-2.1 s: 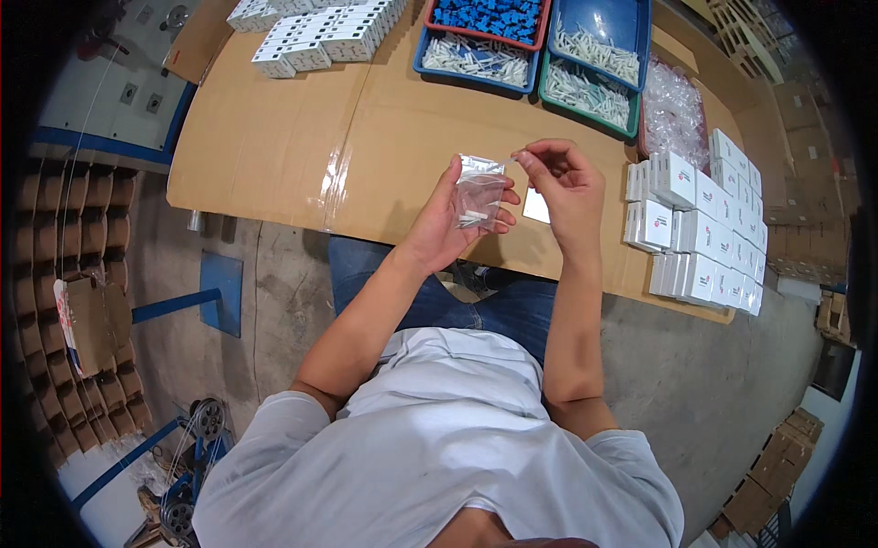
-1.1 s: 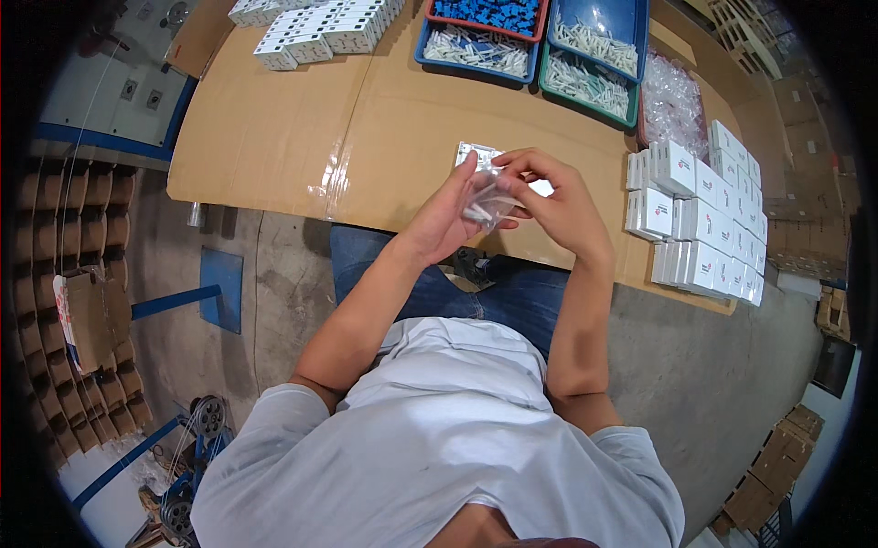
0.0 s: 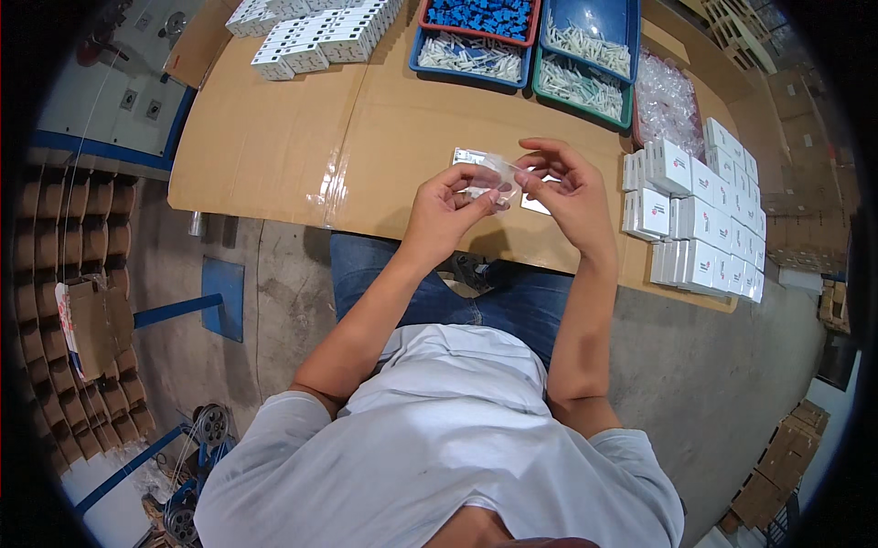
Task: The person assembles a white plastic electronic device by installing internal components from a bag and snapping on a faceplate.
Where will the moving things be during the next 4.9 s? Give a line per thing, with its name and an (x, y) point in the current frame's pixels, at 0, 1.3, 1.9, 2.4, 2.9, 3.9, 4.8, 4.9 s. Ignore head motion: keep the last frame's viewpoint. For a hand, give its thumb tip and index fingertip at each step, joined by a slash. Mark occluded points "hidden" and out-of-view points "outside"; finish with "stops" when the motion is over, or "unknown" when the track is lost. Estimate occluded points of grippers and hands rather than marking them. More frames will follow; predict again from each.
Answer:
clear plastic bag of small parts: (495, 185) (482, 184) (479, 190) (478, 190) (479, 191) (482, 190) (474, 194) (473, 194)
left hand: (495, 196)/(497, 175) (468, 166)/(475, 159) (468, 168)/(473, 161) (466, 168)/(472, 161) (465, 169)/(474, 163) (473, 174)/(474, 169) (464, 171)/(472, 169) (462, 170)/(469, 167)
right hand: (522, 169)/(521, 160) (505, 172)/(506, 171) (500, 173)/(497, 168) (492, 175)/(490, 170) (489, 175)/(490, 168) (485, 175)/(486, 171) stops

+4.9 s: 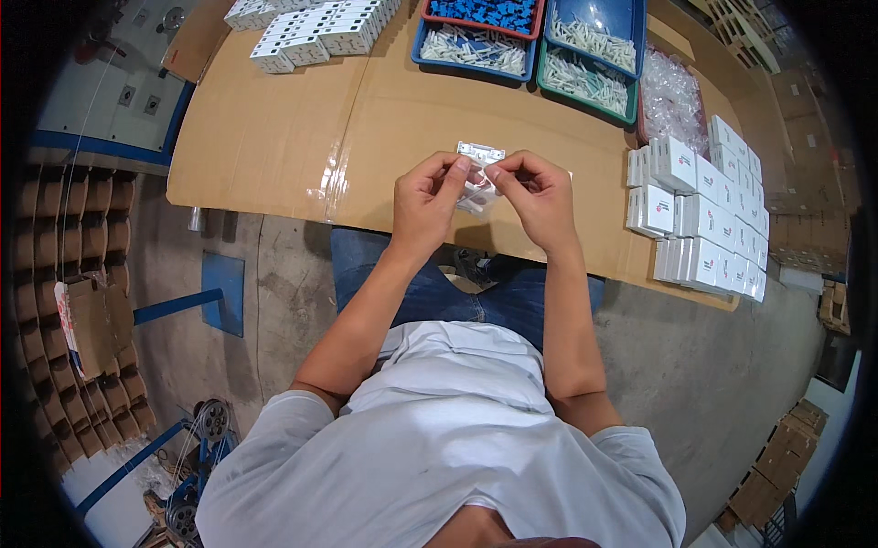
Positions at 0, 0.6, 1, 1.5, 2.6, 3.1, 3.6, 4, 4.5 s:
clear plastic bag of small parts: (476, 189) (487, 181) (493, 170) (476, 169) (476, 184) (475, 195) stops
white plastic device base: (480, 162) (480, 162) (480, 162) (480, 162) (465, 172) (466, 179) stops
left hand: (465, 164)/(473, 162) (461, 171)/(484, 189) (463, 166)/(477, 166) (457, 172)/(467, 156) (461, 189)/(464, 176) (462, 194)/(457, 183) (462, 197)/(457, 189) (463, 201)/(459, 195) (467, 208)/(461, 194)
right hand: (490, 172)/(491, 172) (510, 167)/(495, 165) (504, 169)/(501, 158) (493, 174)/(492, 166) (489, 182)/(490, 175) (486, 194)/(489, 189) (489, 195)/(483, 186) (492, 199)/(479, 191) (493, 190)/(497, 183)

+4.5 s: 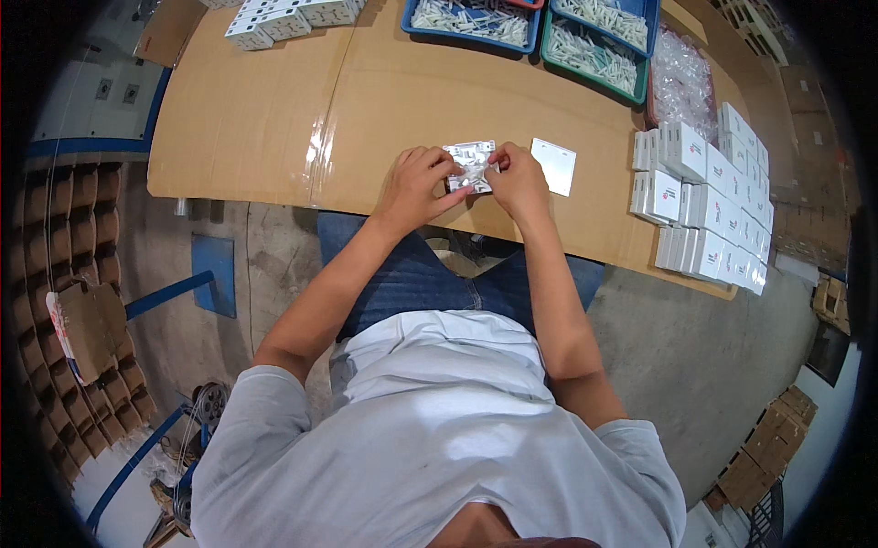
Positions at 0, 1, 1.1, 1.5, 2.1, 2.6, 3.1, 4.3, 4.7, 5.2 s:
clear plastic bag of small parts: (472, 170) (479, 169) (480, 168) (482, 166) (484, 165) (484, 152) stops
white plastic device base: (471, 167) (477, 167) (478, 167) (481, 165) (483, 165) (484, 163) (483, 144) stops
left hand: (464, 188)/(457, 174) (468, 193)/(462, 175) (469, 194)/(464, 176) (468, 190)/(466, 171) (467, 191)/(466, 168) (466, 189)/(459, 130) (471, 174)/(451, 116) (472, 174)/(454, 119) unknown
right hand: (490, 167)/(495, 160) (502, 173)/(501, 168) (502, 177)/(501, 171) (507, 189)/(501, 176) (504, 178)/(503, 162) (500, 192)/(511, 169) (501, 179)/(510, 161) outside outside outside

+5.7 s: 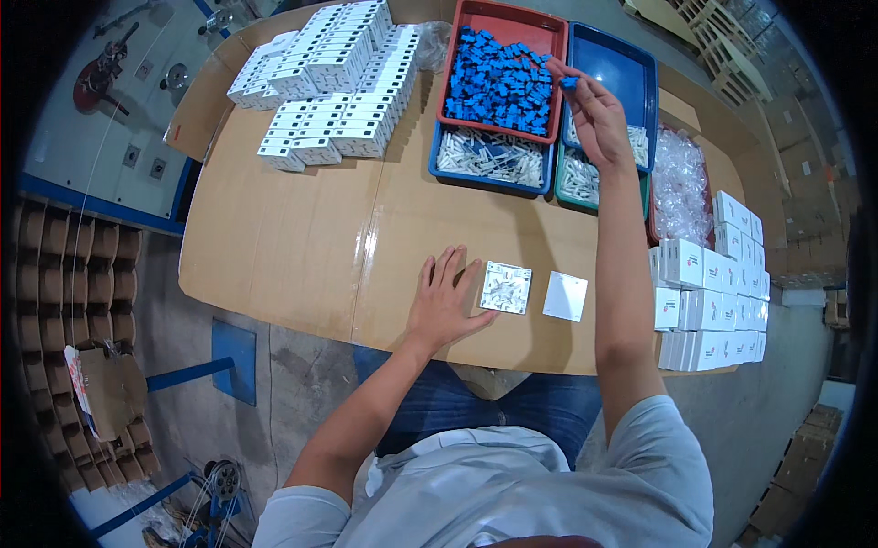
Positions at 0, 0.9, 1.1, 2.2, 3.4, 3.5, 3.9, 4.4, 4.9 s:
small blue connector: (568, 84) (601, 133) (604, 153) (549, 215) (514, 258) (508, 264) (498, 265) stops
right hand: (581, 80)/(565, 64) (616, 149)/(601, 108) (623, 173)/(597, 127) (569, 230)/(543, 195) (510, 272)/(519, 248) (506, 275)/(513, 253) (499, 276)/(504, 255) stops

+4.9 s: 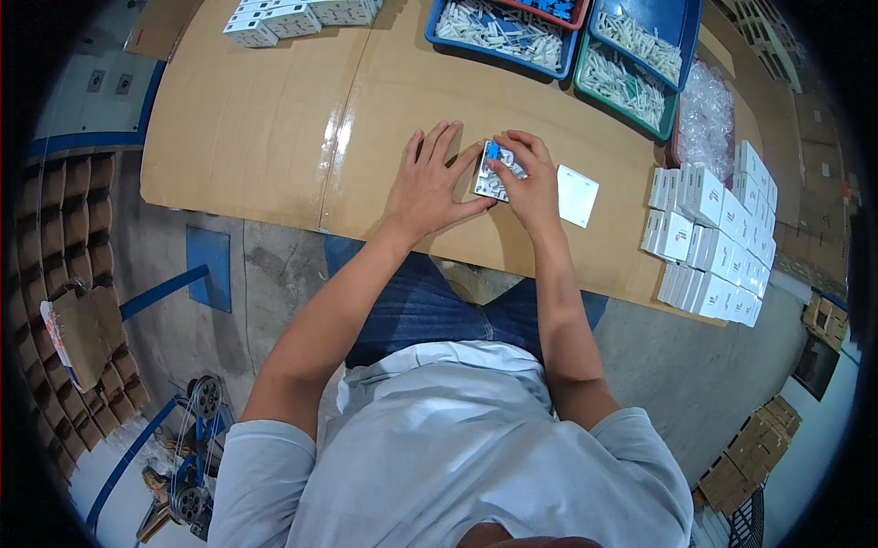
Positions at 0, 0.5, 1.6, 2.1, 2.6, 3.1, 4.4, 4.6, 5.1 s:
clear plastic bag of small parts: (494, 177) (494, 177) (494, 177) (494, 177) (494, 177) (494, 177) (503, 190) (513, 204) (517, 214)
white plastic device base: (501, 173) (501, 173) (501, 173) (501, 173) (498, 169) (497, 166) (505, 190) (516, 204) (520, 214)
white faceplate with logo: (575, 196) (575, 196) (575, 196) (575, 196) (575, 196) (575, 196) (612, 212) (611, 218) (610, 227)
small blue connector: (492, 151) (494, 150) (492, 149) (492, 149) (489, 150) (492, 145) (490, 164) (503, 176) (502, 186)
left hand: (490, 200)/(483, 142) (490, 200)/(483, 142) (491, 200)/(481, 142) (491, 200)/(480, 142) (488, 200)/(480, 142) (482, 196)/(477, 142) (499, 226)/(489, 146) (497, 200)/(510, 154) (487, 186)/(527, 168)
right hand: (493, 163)/(499, 140) (492, 163)/(500, 138) (494, 164)/(498, 137) (495, 164)/(497, 139) (493, 165)/(497, 140) (486, 178)/(491, 151) (621, 205)/(615, 188) (631, 211)/(608, 179) (647, 220)/(612, 180)

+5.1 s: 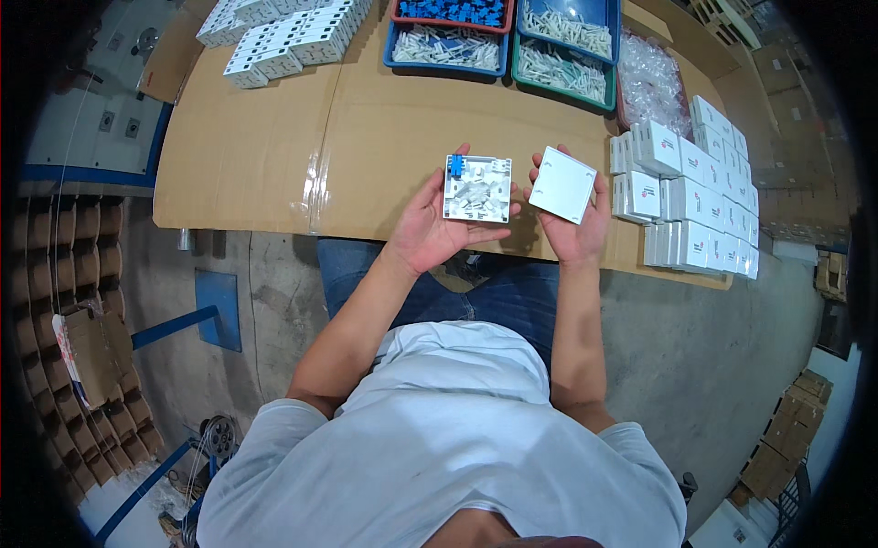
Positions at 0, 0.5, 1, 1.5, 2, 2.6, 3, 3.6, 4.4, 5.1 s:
white plastic device base: (477, 189) (476, 196) (461, 200) (460, 199) (461, 200) (459, 200) (457, 202) (457, 194) (477, 183) (471, 210)
white faceplate with logo: (562, 185) (529, 186) (478, 208) (477, 207) (478, 207) (479, 207) (476, 207) (477, 204) (474, 210) (471, 222)
left hand: (441, 166)/(475, 148) (442, 171)/(477, 156) (442, 179)/(486, 183) (442, 179)/(487, 182) (445, 180)/(487, 185) (448, 181)/(488, 185) (445, 182)/(488, 183) (467, 199)/(486, 189) (475, 237)/(473, 201) (467, 240)/(476, 206)
right hand: (601, 175)/(558, 147) (514, 210)/(534, 155) (463, 238)/(476, 167) (463, 237)/(476, 167) (464, 240)/(475, 167) (463, 238)/(473, 167) (462, 240)/(471, 168) (461, 241)/(476, 163) (479, 245)/(493, 229) (480, 236)/(490, 194)

